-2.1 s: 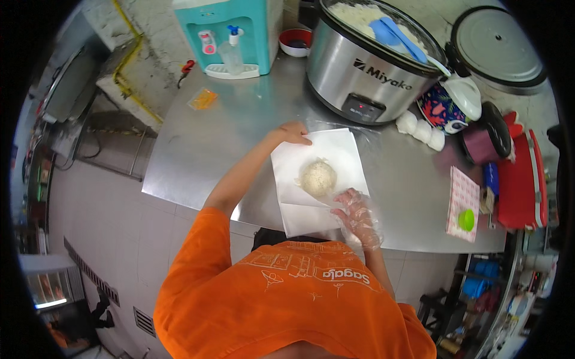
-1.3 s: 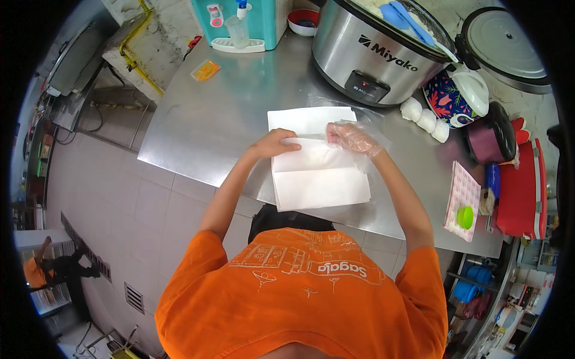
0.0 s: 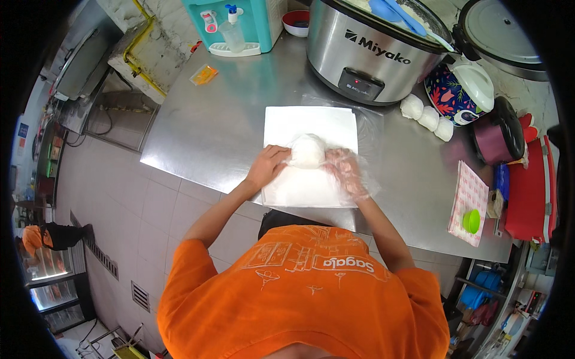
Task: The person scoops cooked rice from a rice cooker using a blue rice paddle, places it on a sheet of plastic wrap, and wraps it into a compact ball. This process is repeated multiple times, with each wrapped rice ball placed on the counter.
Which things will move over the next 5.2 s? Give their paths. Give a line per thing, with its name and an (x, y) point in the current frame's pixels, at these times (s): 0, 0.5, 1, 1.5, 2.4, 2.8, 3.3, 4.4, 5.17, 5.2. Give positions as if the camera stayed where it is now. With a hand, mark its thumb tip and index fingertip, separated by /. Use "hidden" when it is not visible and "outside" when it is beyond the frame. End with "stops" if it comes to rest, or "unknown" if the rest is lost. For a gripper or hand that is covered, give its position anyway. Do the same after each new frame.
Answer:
rice portion in white wrapping paper: (307, 151) (300, 148) (352, 139) (458, 153) (457, 140) (457, 134) stops
blue rice scoop: (390, 11) (390, 11) (390, 11) (390, 11) (389, 10) (423, 5) (399, 11) (376, 15) outside outside
stack of white paper sheets: (311, 159) (311, 159) (311, 159) (311, 159) (313, 151) (319, 142) stops
left hand: (286, 164)/(290, 152) (287, 161)/(287, 132) (363, 157)/(345, 119) (411, 134)/(406, 108) (303, 169)/(293, 135) (307, 83)/(293, 51) outside outside stops
right hand: (325, 165)/(326, 151) (316, 151)/(318, 152) (353, 146)/(379, 130) (465, 147)/(462, 148) (419, 27)/(422, 19) (438, 13)/(441, 14) (422, 30)/(425, 28) (392, 21)/(403, 24) (413, 11)/(412, 7) (409, 11)/(408, 7)

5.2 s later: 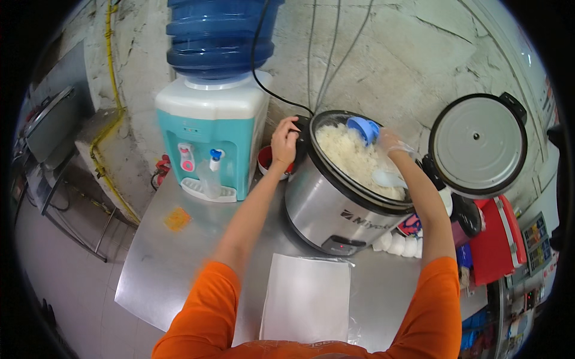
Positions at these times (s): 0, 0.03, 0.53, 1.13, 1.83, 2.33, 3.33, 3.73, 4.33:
blue rice scoop: (363, 129) (363, 130) (345, 159) (372, 142) (354, 160) (356, 145) (340, 159) (368, 170) (345, 144)
right hand: (385, 145)/(384, 138) (382, 145)/(380, 139) (367, 172)/(367, 167) (375, 164)/(372, 159) (370, 172)/(382, 175) (371, 164)/(378, 163) (363, 179)/(357, 170) (391, 191)/(389, 189) (366, 156)/(374, 156)

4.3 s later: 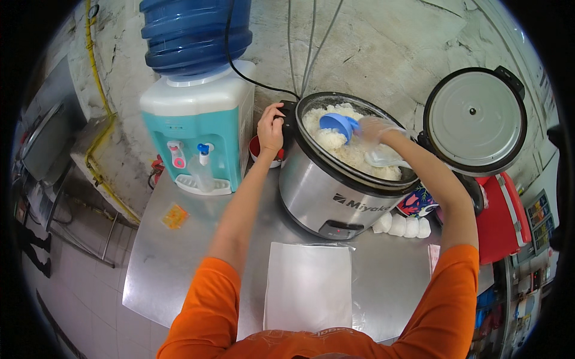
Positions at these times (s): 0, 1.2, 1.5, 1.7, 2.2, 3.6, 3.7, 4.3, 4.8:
blue rice scoop: (338, 126) (392, 106) (392, 90) (376, 89) (367, 94) (335, 83) (332, 85) (337, 93) (361, 105)
white rice paddle: (382, 159) (382, 159) (382, 159) (381, 159) (402, 101) (354, 141) (348, 153) (379, 118) (409, 89)
left hand: (278, 118)/(280, 116) (328, 114)/(322, 98) (375, 103)/(374, 122) (357, 101)/(360, 120) (350, 110)/(341, 127) (311, 98)/(303, 114) (308, 100)/(300, 117) (313, 108)/(312, 125) (340, 123)/(332, 137)
right hand: (359, 136)/(367, 136) (384, 119)/(381, 127) (380, 114)/(374, 119) (389, 159)/(384, 149) (394, 119)/(386, 100) (363, 136)/(361, 131) (359, 149)/(358, 147) (390, 125)/(388, 120) (399, 111)/(401, 97)

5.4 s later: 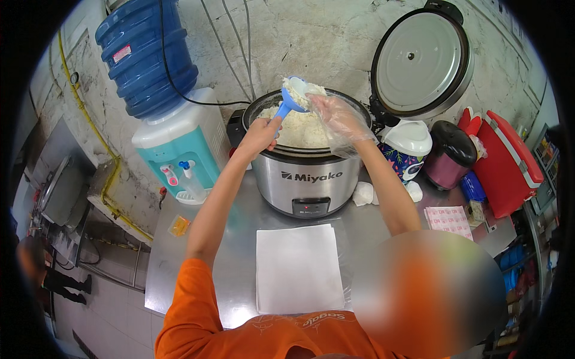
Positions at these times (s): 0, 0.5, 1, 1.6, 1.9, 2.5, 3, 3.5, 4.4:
blue rice scoop: (294, 97) (295, 94) (289, 98) (282, 85) (263, 102) (302, 257) (294, 266) (310, 154) hidden
white rice paddle: (301, 91) (314, 91) (284, 78) (307, 86) (321, 107) (334, 112) stops
left hand: (280, 116)/(280, 131) (280, 115)/(283, 128) (274, 116)/(276, 128) (266, 112)/(272, 123) (246, 146)/(261, 155) (279, 296)/(265, 262) (280, 301)/(267, 262) (278, 300)/(272, 290) (292, 305)/(293, 303)
right hand: (313, 102)/(308, 100) (327, 104)/(321, 97) (304, 85)/(299, 84) (324, 100)/(320, 96) (325, 100)/(332, 95) (307, 258)/(312, 250) (294, 270)/(295, 253) (313, 167)/(319, 144) (305, 304)/(305, 293)

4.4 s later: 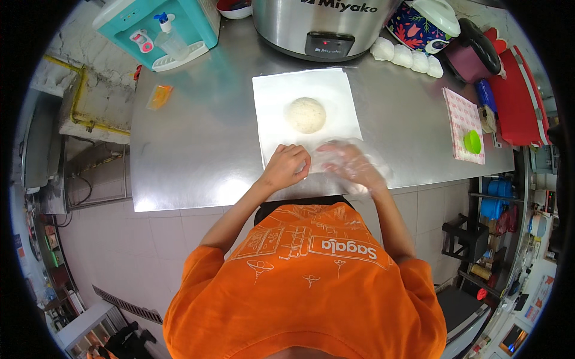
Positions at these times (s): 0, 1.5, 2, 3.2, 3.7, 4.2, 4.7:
rice portion in white wrapping paper: (306, 116) (307, 126) (306, 116) (304, 110) (326, 101) (379, 78) (387, 72)
left hand: (304, 167)/(305, 165) (302, 122)/(300, 122) (282, 111)/(283, 101) (288, 111)/(285, 93) (344, 119)/(318, 86) (371, 115)/(361, 89) (236, 32)/(238, 18)
right hand: (324, 163)/(324, 148) (320, 127)/(318, 124) (318, 110)/(314, 102) (316, 103)/(319, 101) (320, 101)/(333, 91) (384, 67)/(389, 76) outside

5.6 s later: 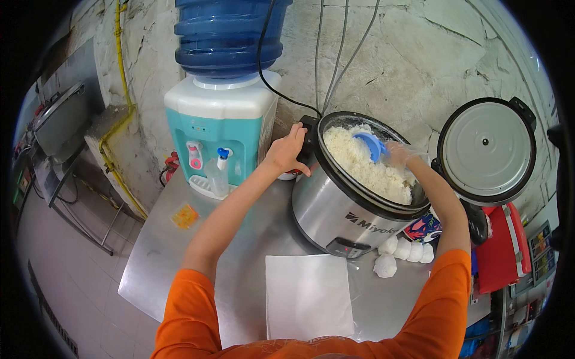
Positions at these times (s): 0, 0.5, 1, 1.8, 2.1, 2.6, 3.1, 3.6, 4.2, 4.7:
blue rice scoop: (370, 145) (362, 164) (380, 170) (395, 127) (383, 113) (388, 124) (402, 133) (390, 125) (388, 124) (385, 126)
white rice paddle: hidden hidden hidden (387, 156) (416, 122) (407, 122) (422, 129) (409, 120) (402, 156) (405, 136)
left hand: (308, 175)/(303, 129) (308, 173)/(303, 129) (307, 169)/(304, 128) (381, 136)/(373, 149) (369, 131)/(355, 139) (372, 141)/(357, 150) (379, 149)/(371, 160) (368, 150)/(359, 158) (368, 139)/(361, 148) (363, 152)/(354, 160)
right hand: (384, 153)/(383, 149) (382, 173)/(378, 166) (396, 194)/(403, 192) (399, 170)/(398, 162) (414, 141)/(412, 133) (412, 146)/(404, 137) (425, 152)/(421, 143) (411, 144)/(406, 132) (408, 179)/(404, 166) (407, 166)/(405, 155)

